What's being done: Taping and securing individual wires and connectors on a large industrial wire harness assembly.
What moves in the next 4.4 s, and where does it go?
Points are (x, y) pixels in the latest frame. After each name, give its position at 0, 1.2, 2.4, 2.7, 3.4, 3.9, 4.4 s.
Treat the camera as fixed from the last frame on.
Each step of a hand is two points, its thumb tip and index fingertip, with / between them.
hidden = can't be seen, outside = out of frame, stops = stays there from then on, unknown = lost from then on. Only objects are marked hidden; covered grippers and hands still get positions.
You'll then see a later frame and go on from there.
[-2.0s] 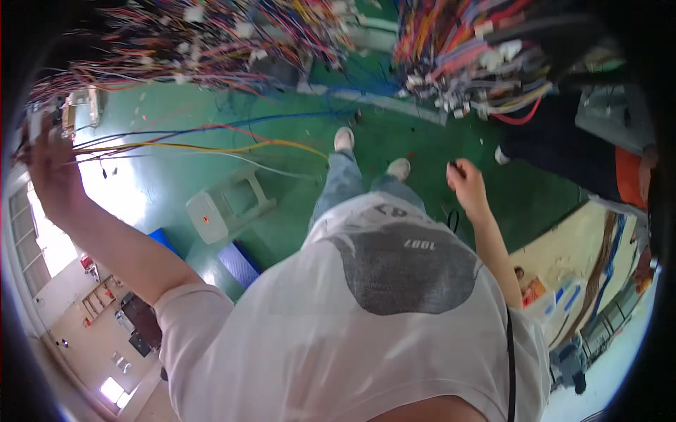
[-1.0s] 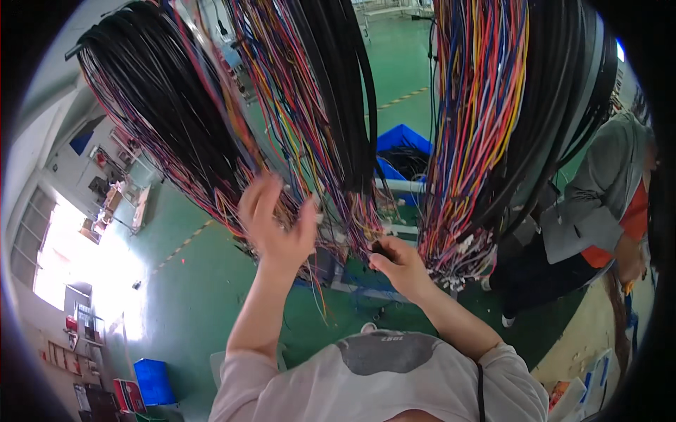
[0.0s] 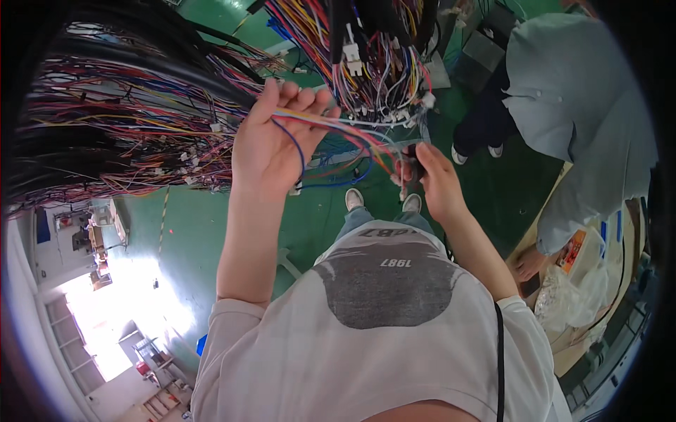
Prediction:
black tape roll: (415, 166) (397, 208) (453, 228) (479, 237) (468, 177) (456, 131) (474, 154)
black-sleeved wire harness with white connectors: (277, 111) (283, 155) (275, 183) (268, 164) (250, 129) (263, 139) (279, 124)
left hand: (266, 82)/(287, 95) (255, 157)/(290, 166) (449, 170)/(435, 170) (452, 211)/(455, 205) (409, 174)/(421, 166) (445, 115)/(457, 119) (461, 128)/(503, 98)
right hand: (420, 147)/(406, 157) (413, 169)/(405, 203) (503, 201)/(473, 201) (495, 225)/(476, 236) (454, 192)/(473, 186) (482, 116)/(459, 137) (530, 124)/(491, 147)

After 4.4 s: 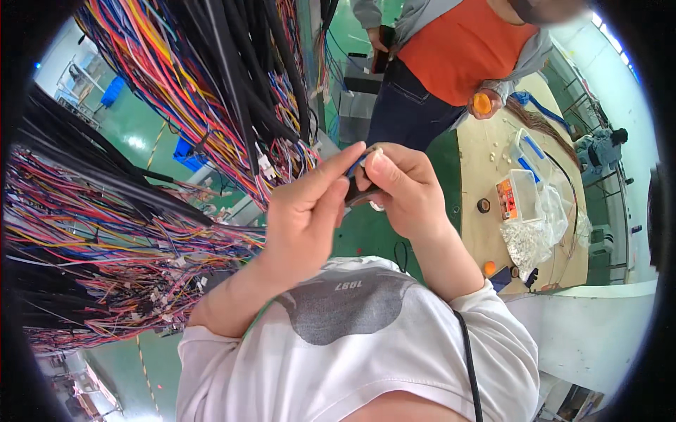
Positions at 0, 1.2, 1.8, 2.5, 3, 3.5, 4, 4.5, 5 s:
black tape roll: (357, 192) (277, 271) (291, 416) outside outside (286, 387) (305, 356) (330, 337) (388, 263)
black-sleeved wire harness with white connectors: (238, 232) (176, 268) (186, 370) (201, 400) (183, 382) (199, 351) (191, 328) (214, 279) (272, 260)
left hand: (344, 183)/(358, 149) (258, 253)/(273, 235) (273, 399)/(293, 395) outside (249, 420)/(244, 413) (276, 407)/(294, 372) (290, 375)/(315, 357) (339, 323)/(329, 313) (381, 260)/(380, 250)
right hand: (376, 153)/(366, 181) (276, 275)/(290, 227) (288, 402)/(322, 412) outside outside/(255, 415) (287, 415)/(293, 408) (300, 375)/(311, 372) (343, 307)/(352, 298) (409, 249)/(392, 231)

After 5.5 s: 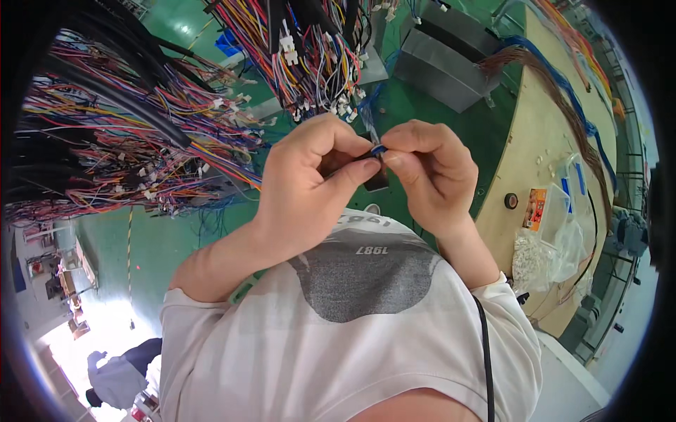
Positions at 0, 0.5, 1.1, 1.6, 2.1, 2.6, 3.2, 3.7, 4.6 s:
black tape roll: (374, 175) (354, 109) (269, 113) (355, 118) (272, 83) (375, 155) (311, 64) (248, 143) (299, 101)
black-sleeved wire harness with white connectors: (224, 164) (218, 122) (195, 117) (210, 120) (190, 132) (216, 124) (194, 130) (188, 119) (200, 117)
left hand: (370, 167)/(364, 157) (349, 154)/(341, 98) (247, 109)/(316, 60) (360, 150)/(356, 80) (237, 74)/(326, 44) (338, 179)/(375, 120) (295, 83)/(352, 61) (248, 91)/(296, 83) (258, 104)/(300, 109)
right hand: (392, 153)/(394, 141) (366, 102)/(369, 79) (379, 74)/(378, 53) (345, 88)/(344, 68) (385, 68)/(388, 47) (393, 76)/(393, 41) (350, 87)/(345, 61) (362, 68)/(366, 45) (415, 45)/(408, 23)

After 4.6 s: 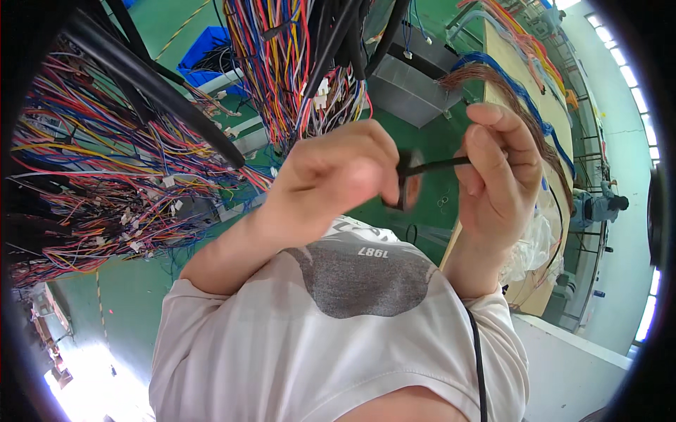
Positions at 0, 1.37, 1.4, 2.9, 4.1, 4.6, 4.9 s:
black tape roll: (406, 180) (399, 125) (385, 114) (408, 207) (396, 124) (419, 189) (413, 192)
black-sleeved wire harness with white connectors: (257, 177) (275, 187) (268, 185) (303, 126) (313, 131) (338, 149) (334, 125)
left hand: (371, 182)/(393, 182) (440, 154)/(429, 170) (426, 140)/(418, 157) (392, 192)/(396, 132) (413, 162)/(398, 83) (399, 193)/(400, 163) (407, 175)/(410, 156)
right hand: (478, 130)/(469, 104) (425, 187)/(447, 167) (427, 188)/(448, 172) (433, 148)/(439, 158) (455, 163)/(462, 171) (486, 172)/(491, 175) (431, 175)/(439, 164)

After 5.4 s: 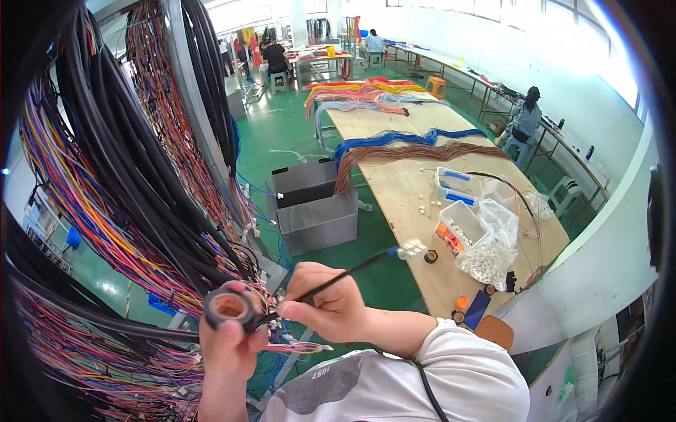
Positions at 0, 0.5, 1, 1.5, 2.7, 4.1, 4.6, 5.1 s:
black tape roll: (229, 310) (264, 293) (277, 352) (246, 286) (283, 325) (238, 350) (297, 350) (334, 347)
black-sleeved wire harness with white connectors: (198, 337) (212, 325) (202, 322) (195, 322) (211, 349) (184, 379) (250, 396) (237, 342)
left hand: (240, 333)/(242, 286) (281, 320)/(257, 274) (287, 361)/(260, 315) (282, 311)/(250, 256) (299, 361)/(261, 337) (228, 354)/(219, 350) (227, 361)/(218, 354) (231, 304)/(227, 295)
right hand: (281, 316)/(291, 310) (276, 315)/(288, 310) (305, 269)/(327, 282) (305, 277)/(325, 285) (292, 224)/(282, 216) (240, 362)/(226, 337) (285, 325)/(283, 323) (325, 336)/(330, 348)

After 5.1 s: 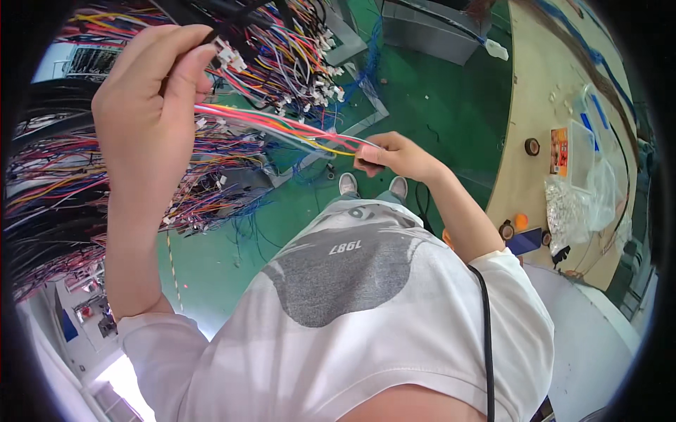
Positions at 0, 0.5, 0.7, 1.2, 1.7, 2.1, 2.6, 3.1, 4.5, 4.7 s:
black tape roll: (369, 165) (418, 131) (454, 136) (391, 95) (354, 104) (336, 96) (334, 100) (303, 121) (261, 75) (264, 155)
black-sleeved wire harness with white connectors: (227, 113) (228, 151) (217, 156) (188, 161) (179, 168) (177, 161) (176, 161) (181, 141) (171, 179) (174, 164)
left hand: (210, 51)/(211, 37) (382, 150)/(390, 139) (379, 140)/(384, 131) (350, 117)/(367, 128) (311, 79)/(332, 70) (294, 75)/(314, 66) (293, 96)/(308, 82) (292, 99)/(292, 92) (256, 89)/(303, 82) (233, 88)/(277, 76)
right hand: (365, 144)/(364, 162) (412, 152)/(423, 144) (422, 147)/(429, 133) (390, 108)/(396, 104) (376, 102)/(353, 82) (328, 101)/(344, 18) (323, 101)/(332, 27) (320, 84)/(313, 63) (316, 89)/(305, 60) (311, 84)/(303, 52)

